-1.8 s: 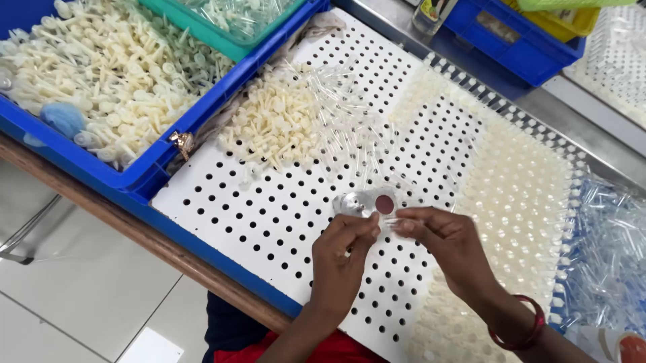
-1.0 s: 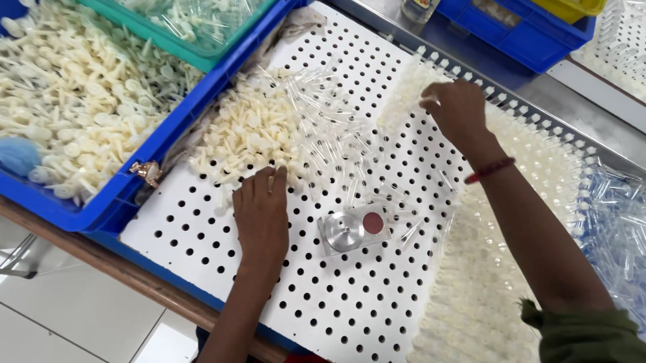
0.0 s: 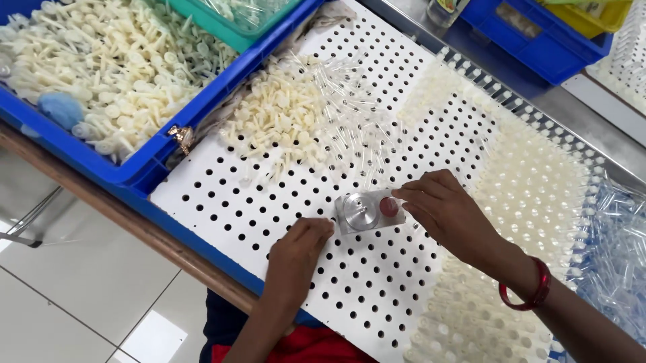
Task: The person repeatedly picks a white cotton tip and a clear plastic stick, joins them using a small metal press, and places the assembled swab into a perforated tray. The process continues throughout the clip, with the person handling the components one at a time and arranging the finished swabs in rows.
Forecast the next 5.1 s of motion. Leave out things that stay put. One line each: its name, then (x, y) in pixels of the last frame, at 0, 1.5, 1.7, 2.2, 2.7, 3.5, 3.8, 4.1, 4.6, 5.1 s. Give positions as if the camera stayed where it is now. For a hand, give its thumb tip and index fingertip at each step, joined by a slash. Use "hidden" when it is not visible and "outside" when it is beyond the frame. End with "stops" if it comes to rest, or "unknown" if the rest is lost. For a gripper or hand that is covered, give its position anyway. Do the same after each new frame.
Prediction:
clear plastic tube: (397, 203) (421, 162) (455, 105) hidden hidden hidden hidden hidden hidden hidden
white plastic tip: (332, 226) (417, 163) (450, 104) hidden hidden hidden hidden hidden hidden hidden
clear plastic tube: hidden hidden hidden (403, 185) (399, 198) (393, 220) (387, 213) (456, 122) hidden hidden
white plastic tip: hidden hidden hidden (320, 169) (332, 224) (374, 221) (376, 216) (450, 121) hidden hidden
clear plastic tube: hidden hidden hidden hidden hidden hidden hidden hidden (455, 180) (399, 201)
white plastic tip: hidden hidden hidden hidden hidden hidden hidden hidden (310, 167) (321, 206)
left hand: (327, 238)/(331, 229) (342, 196)/(355, 178) (322, 176)/(321, 149) (321, 172)/(313, 165) (330, 234)/(328, 224) (368, 229)/(371, 215) (363, 226)/(374, 214) (320, 180)/(315, 149) (308, 175)/(306, 162) (316, 218)/(318, 198)
right hand: (406, 212)/(395, 195) (422, 163)/(424, 153) (450, 109)/(456, 103) (405, 196)/(400, 180) (402, 212)/(393, 187) (401, 228)/(394, 215) (395, 212)/(387, 205) (449, 125)/(454, 117) (452, 186)/(458, 175) (407, 211)/(399, 193)

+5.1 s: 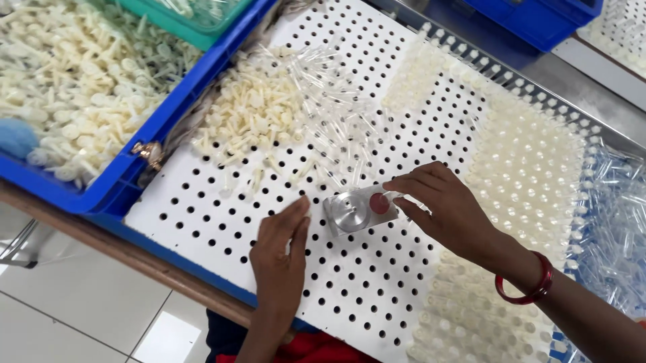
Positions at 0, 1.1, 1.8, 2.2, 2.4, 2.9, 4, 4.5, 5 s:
clear plastic tube: (389, 197) (383, 211) hidden hidden hidden hidden hidden hidden hidden
white plastic tip: (308, 211) (365, 218) hidden hidden hidden hidden hidden hidden hidden
clear plastic tube: hidden hidden hidden (383, 160) (426, 156) (388, 188) (379, 221) (459, 178) (472, 56)
white plastic tip: hidden hidden hidden (298, 200) (297, 209) (297, 223) (365, 229) (452, 179) (464, 58)
left hand: (304, 224)/(304, 204) (358, 224)/(364, 212) (294, 211)/(304, 187) (293, 213)/(299, 197) (284, 235)/(295, 209) (291, 242)/(295, 226) (356, 244)/(363, 226) (294, 191)/(292, 168) (292, 185)/(289, 163)
right hand: (398, 206)/(387, 189) (387, 214)/(376, 203) (385, 166)/(378, 151) (408, 180)/(384, 164) (420, 169)/(422, 153) (397, 196)/(394, 180) (386, 226)/(377, 216) (464, 187)/(462, 182) (461, 60)/(469, 57)

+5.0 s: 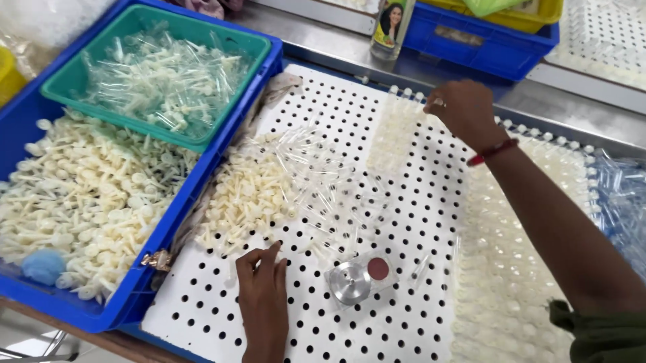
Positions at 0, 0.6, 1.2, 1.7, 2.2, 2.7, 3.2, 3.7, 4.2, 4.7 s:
clear plastic tube: (421, 267) (421, 267) (421, 267) (421, 267) (412, 271) (377, 263) (390, 273) (396, 290) (426, 135) hidden
white plastic tip: hidden (286, 255) (311, 289) (302, 298) (298, 305) (310, 301) (355, 295) (380, 292) (419, 136) hidden
left hand: (282, 265)/(275, 244) (286, 278)/(285, 261) (305, 305)/(308, 292) (301, 305)/(300, 294) (293, 326)/(298, 305) (303, 324)/(307, 305) (351, 307)/(351, 292) (373, 299)/(377, 283) (289, 286)/(277, 268) (279, 316)/(275, 301)
right hand: (423, 109)/(430, 105) (432, 192)/(429, 170) (442, 251)/(433, 230) (623, 286)/(622, 258) (417, 281)/(411, 268) (394, 272)/(389, 254) (400, 285)/(396, 265) (404, 301)/(400, 281) (424, 138)/(427, 131) (392, 197)/(396, 193)

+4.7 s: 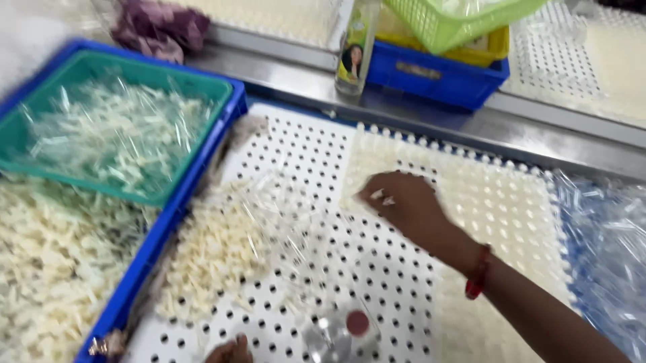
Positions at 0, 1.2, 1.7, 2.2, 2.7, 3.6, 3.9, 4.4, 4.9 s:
clear plastic tube: hidden (383, 287) (375, 299) (390, 144) hidden hidden hidden hidden hidden
white plastic tip: hidden (334, 324) (356, 311) (383, 145) hidden hidden hidden hidden hidden
clear plastic tube: hidden hidden hidden hidden (367, 228) (371, 299) (368, 319) (409, 162) hidden
white plastic tip: hidden hidden hidden hidden (267, 291) (337, 323) (351, 319) (402, 162) hidden
left hand: (250, 333)/(244, 318) (329, 335)/(327, 318) (352, 321)/(359, 304) (279, 291)/(276, 264) (263, 318)/(264, 287) (332, 337)/(329, 316) (346, 326)/(348, 307) (274, 287)/(259, 262) (249, 304)/(246, 274)
right hand: (363, 201)/(367, 195) (383, 301)/(380, 279) (381, 301)/(372, 289) (385, 152)/(389, 144) (364, 239)/(357, 206) (386, 307)/(374, 280) (381, 328)/(378, 304) (409, 170)/(411, 161) (383, 181)/(382, 165)

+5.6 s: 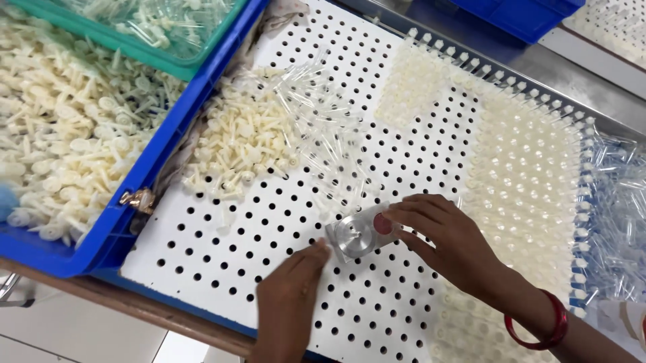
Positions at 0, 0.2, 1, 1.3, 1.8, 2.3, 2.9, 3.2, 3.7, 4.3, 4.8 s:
clear plastic tube: (392, 224) (409, 228) (459, 135) (456, 116) hidden hidden hidden hidden hidden hidden hidden
white plastic tip: (326, 244) (362, 249) (452, 135) (449, 117) hidden hidden hidden hidden hidden hidden hidden
clear plastic tube: hidden hidden hidden hidden (389, 189) (401, 215) (401, 241) (397, 231) (434, 121) hidden hidden
white plastic tip: hidden hidden hidden hidden (294, 220) (328, 258) (375, 245) (381, 239) (428, 121) hidden hidden
clear plastic tube: hidden hidden hidden hidden hidden hidden hidden hidden hidden (419, 205) (410, 230)
white plastic tip: hidden hidden hidden hidden hidden hidden hidden hidden hidden (304, 227) (363, 251)
left hand: (314, 270)/(323, 248) (357, 263)/(357, 242) (307, 219)/(295, 187) (276, 209)/(275, 181) (296, 224)/(293, 216) (321, 281)/(327, 262) (370, 254)/(371, 236) (376, 248)/(380, 232) (285, 232)/(275, 203) (303, 224)/(295, 215) (359, 263)/(358, 247)
right hand: (399, 237)/(388, 215) (413, 241)/(407, 223) (452, 141)/(456, 130) (451, 118)/(455, 111) (388, 201)/(391, 192) (410, 227)/(404, 207) (407, 246)/(406, 229) (404, 231)/(393, 220) (428, 129)/(435, 115) (421, 220)/(420, 197) (416, 242)/(420, 222)

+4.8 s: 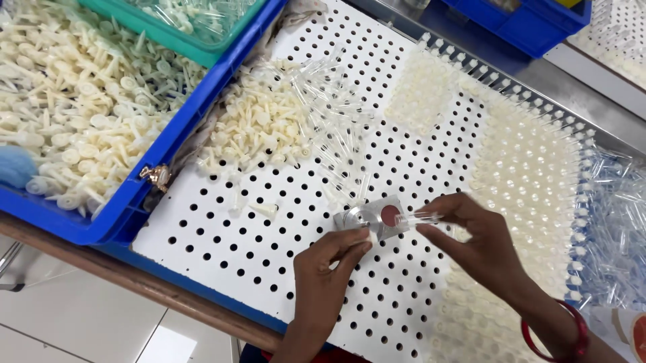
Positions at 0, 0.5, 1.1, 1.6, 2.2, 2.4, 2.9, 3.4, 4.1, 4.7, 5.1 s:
clear plastic tube: (417, 219) (405, 233) (496, 102) hidden hidden hidden hidden hidden hidden hidden hidden
white plastic tip: (370, 236) (388, 235) (490, 103) hidden hidden hidden hidden hidden hidden hidden hidden
clear plastic tube: hidden hidden hidden hidden (399, 205) (393, 203) (403, 227) (487, 130) hidden hidden hidden
white plastic tip: (264, 210) (264, 210) (275, 215) (284, 220) (310, 239) (338, 242) (385, 228) (483, 130) hidden hidden hidden
clear plastic tube: hidden hidden hidden hidden hidden hidden hidden hidden (448, 238) (402, 211) (405, 234)
white plastic tip: hidden hidden hidden hidden hidden hidden hidden hidden (307, 182) (337, 237) (381, 235)
left hand: (366, 248)/(366, 232) (376, 236)/(381, 222) (299, 236)/(285, 207) (283, 236)/(279, 210) (300, 261)/(307, 243) (330, 260)/(335, 245) (375, 236)/(380, 221) (314, 184)/(309, 153) (300, 188)/(300, 177) (333, 253)/(334, 241) (374, 245)/(376, 223)
right hand: (422, 230)/(426, 211) (412, 243)/(416, 226) (495, 107)/(505, 103) (474, 156)/(490, 157) (412, 217)/(406, 195) (400, 218)/(389, 193) (414, 236)/(415, 214) (481, 133)/(485, 126) (448, 251)/(450, 234) (407, 222)/(400, 200) (416, 240)/(408, 223)

